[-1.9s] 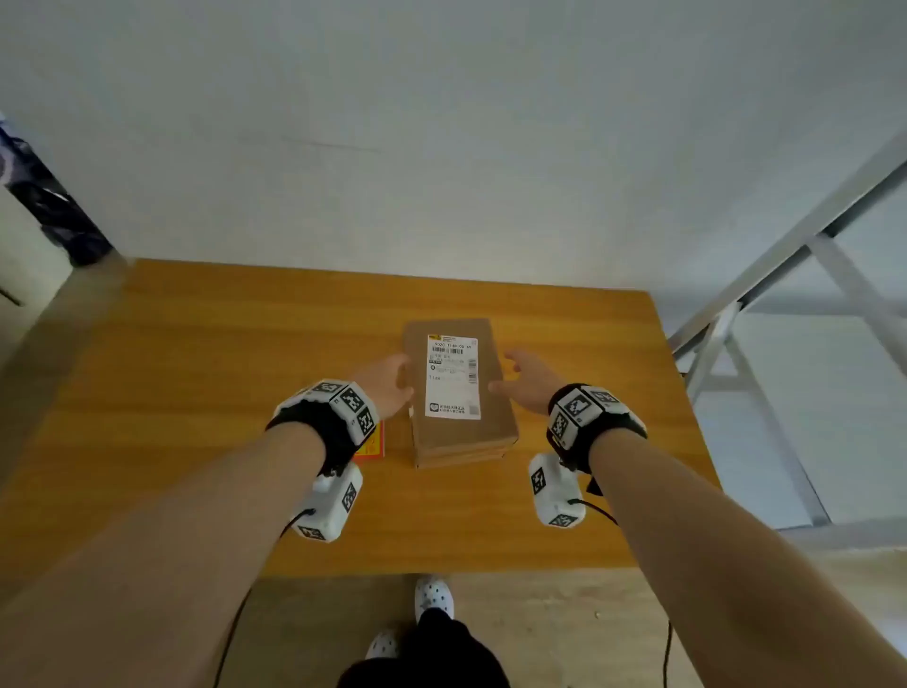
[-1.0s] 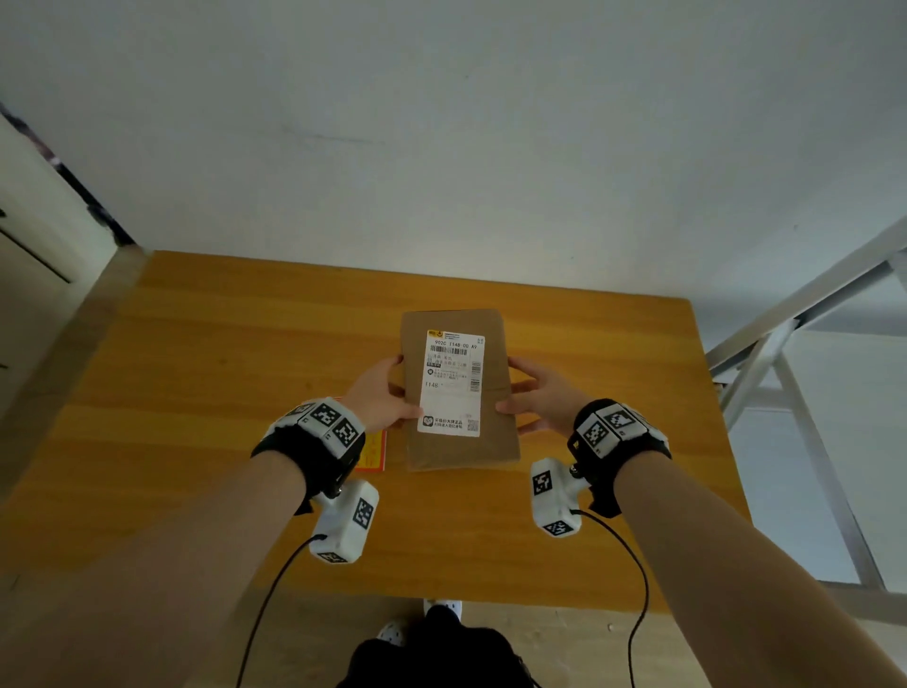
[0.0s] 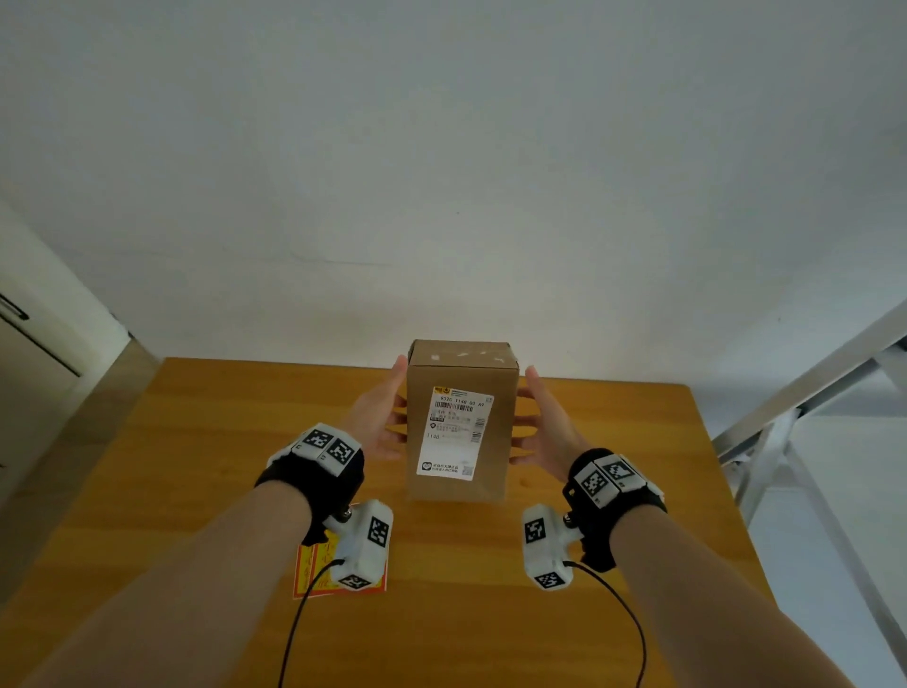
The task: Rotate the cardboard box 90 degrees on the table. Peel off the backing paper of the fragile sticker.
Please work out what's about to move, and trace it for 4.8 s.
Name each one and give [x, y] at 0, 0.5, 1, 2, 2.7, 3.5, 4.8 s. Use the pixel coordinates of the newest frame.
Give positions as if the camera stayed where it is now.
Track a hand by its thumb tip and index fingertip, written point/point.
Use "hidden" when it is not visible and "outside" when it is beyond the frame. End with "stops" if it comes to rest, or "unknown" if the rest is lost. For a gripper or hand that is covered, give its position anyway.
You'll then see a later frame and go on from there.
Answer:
red and yellow fragile sticker: [323, 567] [323, 567] [323, 567] [323, 567] [339, 550] [325, 541] [326, 450]
left hand: [411, 356]/[415, 403] [426, 399]/[420, 389] [416, 392]/[408, 368] [274, 508]/[293, 484] [316, 580]/[331, 543] [315, 543]/[330, 526] [338, 469]/[352, 431]
right hand: [522, 365]/[505, 392] [521, 401]/[517, 389] [535, 386]/[539, 370] [355, 515]/[356, 471] [353, 569]/[371, 515] [359, 532]/[366, 524] [365, 435]/[346, 442]

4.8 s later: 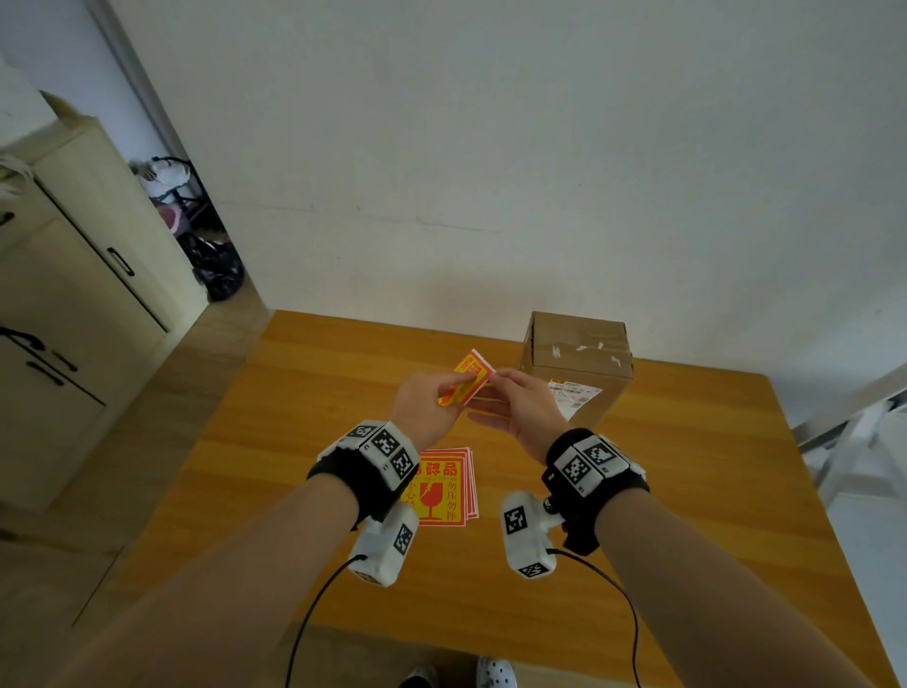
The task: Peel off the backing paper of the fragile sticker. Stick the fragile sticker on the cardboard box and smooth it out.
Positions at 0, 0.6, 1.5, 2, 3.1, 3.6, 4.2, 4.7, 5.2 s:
red and yellow fragile sticker: [466, 379] [453, 418] [420, 394] [383, 424] [371, 427] [426, 397] [482, 364] [577, 325] [591, 323]
white backing paper: hidden [451, 425] [445, 413] [441, 461] [433, 473] [433, 443] stops
left hand: [465, 402]/[476, 371] [464, 379]/[469, 374] [403, 379]/[400, 380] [356, 400]/[353, 401] [357, 401]/[357, 401] [427, 368]/[430, 373] [457, 354]/[449, 341] [540, 314]/[535, 311] [559, 308]/[548, 310]
right hand: [489, 375]/[475, 378] [474, 372]/[454, 387] [465, 423]/[460, 430] [475, 478]/[472, 487] [455, 451]/[457, 448] [416, 390]/[434, 383] [516, 355]/[509, 354] [606, 326]/[614, 321] [615, 320]/[630, 319]

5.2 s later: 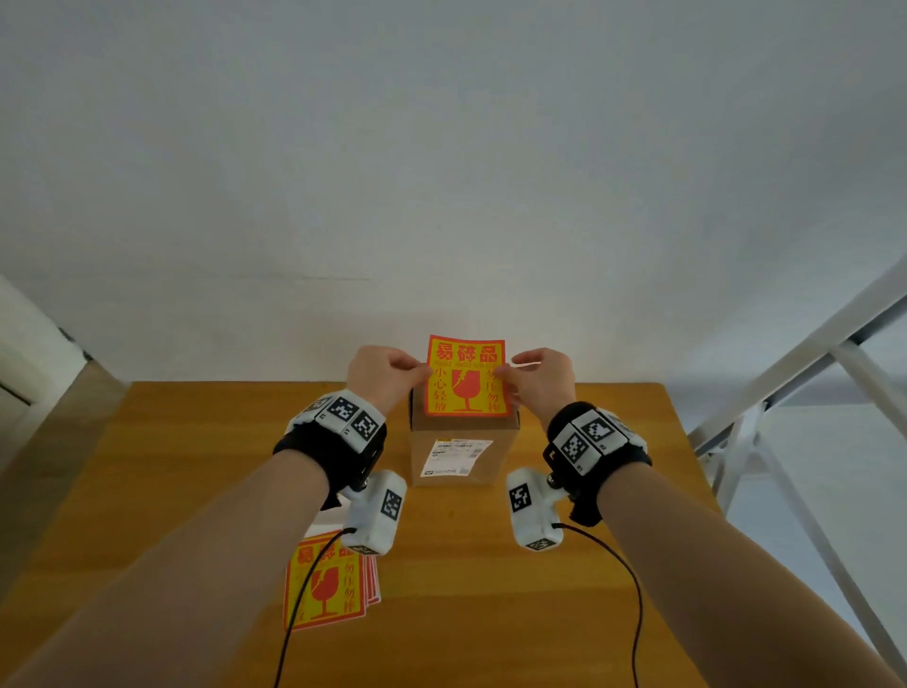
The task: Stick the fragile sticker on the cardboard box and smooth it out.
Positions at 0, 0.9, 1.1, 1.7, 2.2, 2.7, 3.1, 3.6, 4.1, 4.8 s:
red and yellow fragile sticker: [466, 376] [466, 389] [467, 389] [466, 391] [465, 397] [457, 396] [461, 395] stops
left hand: [431, 363]/[424, 363] [438, 381]/[421, 384] [443, 392]/[430, 391] [440, 384]/[427, 385] [459, 398]/[446, 360] [456, 392]/[448, 357] [459, 391]/[452, 355] [458, 414]/[445, 373] [454, 447]/[450, 405] [462, 388]/[448, 356]
right hand: [495, 366]/[512, 362] [492, 376]/[511, 366] [489, 377]/[510, 365] [498, 365]/[510, 352] [471, 393]/[484, 357] [457, 384]/[462, 355] [463, 384]/[471, 354] [467, 409]/[474, 370] [475, 443]/[477, 408] [474, 385]/[486, 354]

